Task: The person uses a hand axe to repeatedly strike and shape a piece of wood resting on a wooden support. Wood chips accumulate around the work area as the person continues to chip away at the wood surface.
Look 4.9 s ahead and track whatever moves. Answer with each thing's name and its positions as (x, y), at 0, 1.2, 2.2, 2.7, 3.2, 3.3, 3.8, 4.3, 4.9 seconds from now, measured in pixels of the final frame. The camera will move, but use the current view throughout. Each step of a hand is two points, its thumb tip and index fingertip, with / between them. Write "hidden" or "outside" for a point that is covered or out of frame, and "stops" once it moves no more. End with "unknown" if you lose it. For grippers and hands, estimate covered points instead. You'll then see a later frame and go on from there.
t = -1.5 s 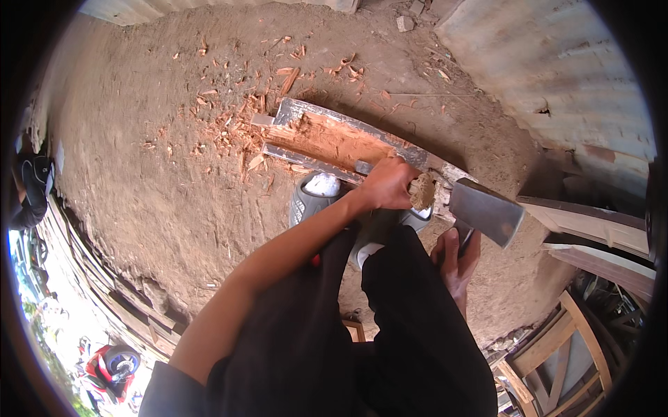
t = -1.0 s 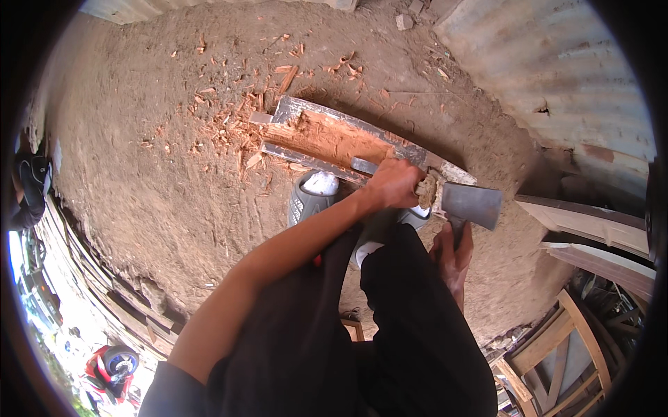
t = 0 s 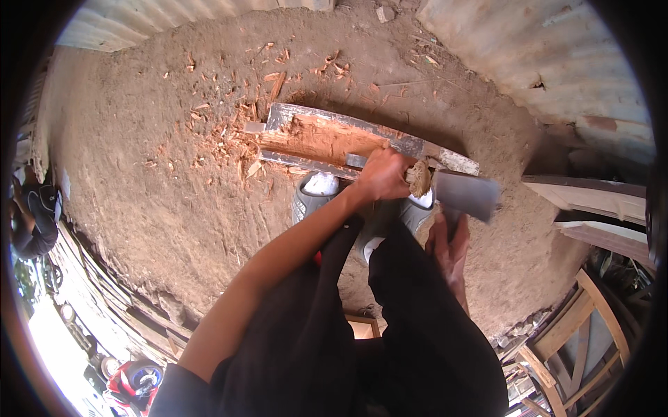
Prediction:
steel hand axe: (462, 197) (474, 204) (462, 193) (473, 194) (463, 194) (455, 192) (474, 194) (464, 179) (444, 177)
chisel with frayed wooden handle: (412, 176) (410, 179) (399, 181) (410, 169) (416, 174) (416, 175) (412, 169) (411, 170) (399, 171)
left hand: (411, 182)/(412, 173) (407, 183)/(406, 171) (398, 190)/(396, 177) (407, 180)/(401, 167) (405, 182)/(404, 172) (404, 183)/(404, 173) (403, 178)/(402, 170) (404, 178)/(399, 169) (394, 176)/(394, 166)
right hand: (441, 216)/(443, 210) (445, 211)/(444, 206) (444, 212)/(441, 205) (456, 212)/(452, 206) (441, 213)/(440, 206) (439, 213)/(438, 206) (447, 208)/(443, 203) (450, 198)/(445, 195) (433, 200)/(432, 197)

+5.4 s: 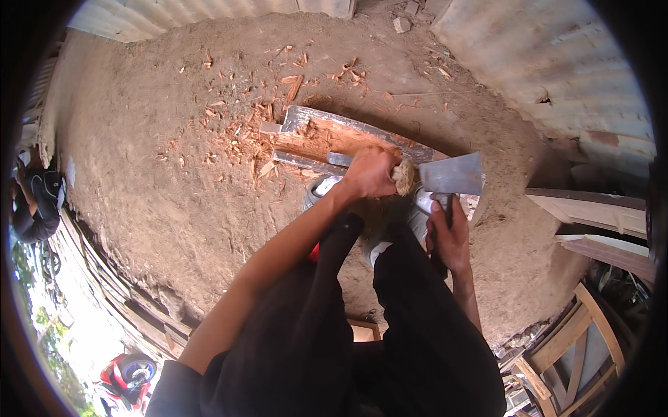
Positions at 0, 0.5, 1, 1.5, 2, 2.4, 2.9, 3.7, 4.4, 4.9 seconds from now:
steel hand axe: (449, 179) (440, 185) (445, 186) (467, 186) (436, 175) (439, 182) (450, 177) (436, 175) (442, 185) (457, 170)
chisel with frayed wooden handle: (400, 175) (394, 170) (393, 167) (394, 169) (392, 172) (390, 173) (386, 169) (379, 166) (387, 162) (388, 161)
left hand: (394, 179)/(393, 171) (393, 179)/(394, 166) (391, 176)/(391, 163) (388, 175)/(396, 158) (388, 177)/(392, 164) (384, 179)/(388, 164) (380, 174)/(387, 158) (376, 173)/(375, 160) (381, 171)/(380, 163) (380, 171)/(381, 162)
right hand: (435, 203)/(433, 201) (427, 207)/(427, 206) (427, 201)/(424, 197) (431, 197)/(428, 192) (422, 196)/(421, 191) (423, 201)/(421, 197) (431, 196)/(428, 194) (421, 197)/(421, 195) (425, 205)/(423, 198) (432, 190)/(429, 182)

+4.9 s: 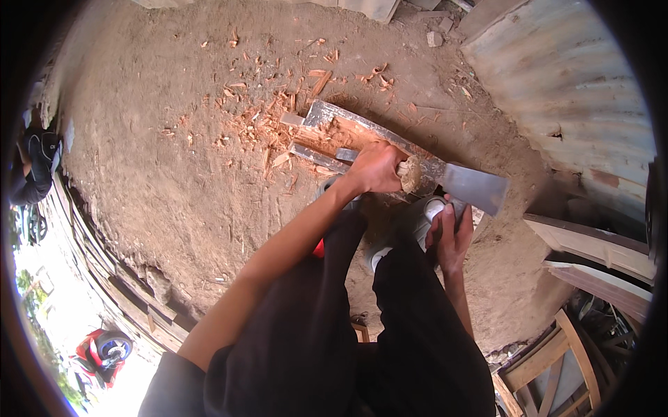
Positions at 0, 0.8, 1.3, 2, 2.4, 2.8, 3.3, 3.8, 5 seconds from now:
steel hand axe: (471, 191) (463, 196) (455, 191) (434, 185) (526, 230) (427, 188) (420, 187) (473, 196) (446, 174)
chisel with frayed wooden handle: (405, 171) (405, 174) (399, 176) (393, 174) (392, 177) (390, 168) (384, 168) (379, 168) (379, 152)
left hand: (396, 180)/(398, 171) (393, 181)/(394, 171) (391, 182)/(395, 170) (388, 178)/(392, 167) (385, 180)/(389, 169) (382, 174)/(387, 163) (377, 176)/(378, 166) (368, 175)/(369, 164) (378, 161)/(378, 143)
right hand: (446, 206)/(442, 198) (443, 210)/(439, 201) (437, 206)/(433, 205) (418, 205)/(420, 203) (483, 225)/(486, 210) (419, 200)/(413, 209) (411, 203)/(410, 207) (459, 207)/(443, 207) (426, 183)/(419, 190)

